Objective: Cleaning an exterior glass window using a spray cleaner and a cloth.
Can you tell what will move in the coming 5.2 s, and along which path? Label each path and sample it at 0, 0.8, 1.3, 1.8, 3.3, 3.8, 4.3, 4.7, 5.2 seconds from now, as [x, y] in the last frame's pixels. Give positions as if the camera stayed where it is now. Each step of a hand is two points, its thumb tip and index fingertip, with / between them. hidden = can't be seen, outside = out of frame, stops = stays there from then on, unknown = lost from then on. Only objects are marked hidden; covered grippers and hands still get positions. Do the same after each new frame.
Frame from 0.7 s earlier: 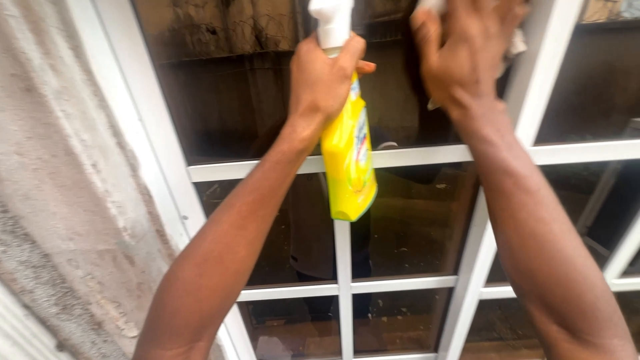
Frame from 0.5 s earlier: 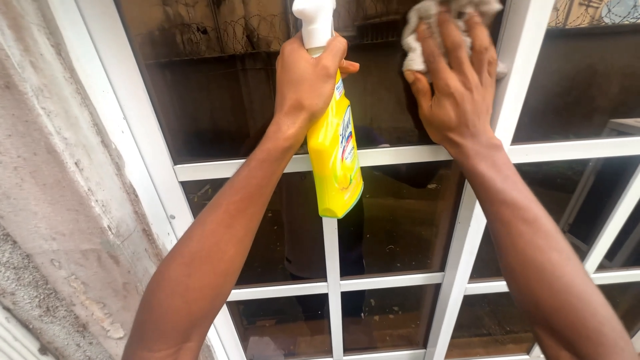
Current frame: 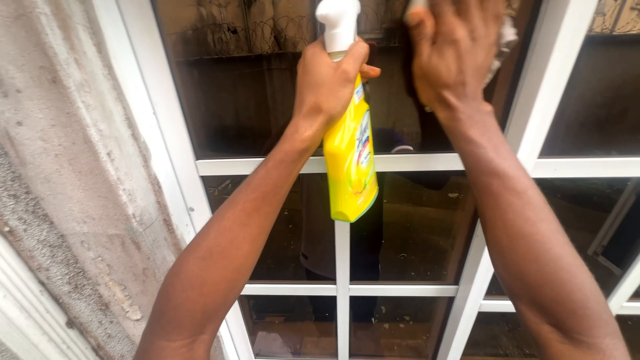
yellow spray bottle: [348, 122] [350, 118] [349, 116] [342, 115] [335, 121] [334, 119] [327, 122] [304, 132] [308, 151]
light grey cloth: [464, 28] [432, 39] [469, 26] [446, 34] [408, 51] [403, 31] [398, 11] [379, 64] [387, 51]
left hand: [362, 43]/[364, 55] [365, 40]/[366, 54] [363, 38]/[366, 45] [355, 38]/[357, 55] [347, 48]/[351, 61] [348, 47]/[351, 53] [336, 47]/[342, 47] [305, 61]/[313, 65] [314, 77]/[320, 82]
right hand: [418, 12]/outside [398, 49]/[400, 13] [430, 12]/outside [413, 64]/[411, 25] [378, 75]/[368, 39] unknown

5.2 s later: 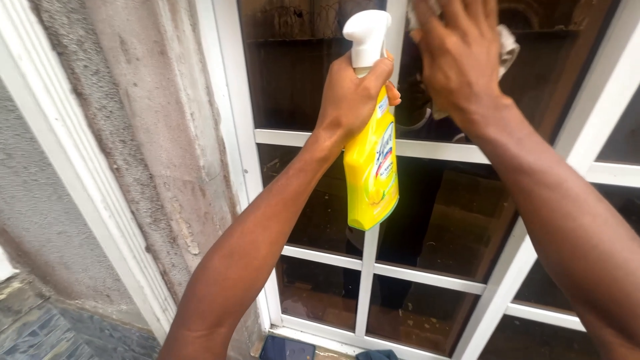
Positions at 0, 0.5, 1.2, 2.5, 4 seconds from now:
yellow spray bottle: [371, 128] [374, 135] [399, 155] [508, 182] [430, 203]
light grey cloth: [464, 40] [447, 113] [462, 124] [600, 190] [533, 146]
left hand: [389, 60]/[392, 65] [395, 70]/[398, 75] [416, 90]/[414, 85] [580, 123]/[564, 131] [455, 149]/[454, 153]
right hand: [428, 35]/[423, 2] [446, 135]/[410, 124] [463, 148]/[427, 133] outside [519, 168]/[508, 139]

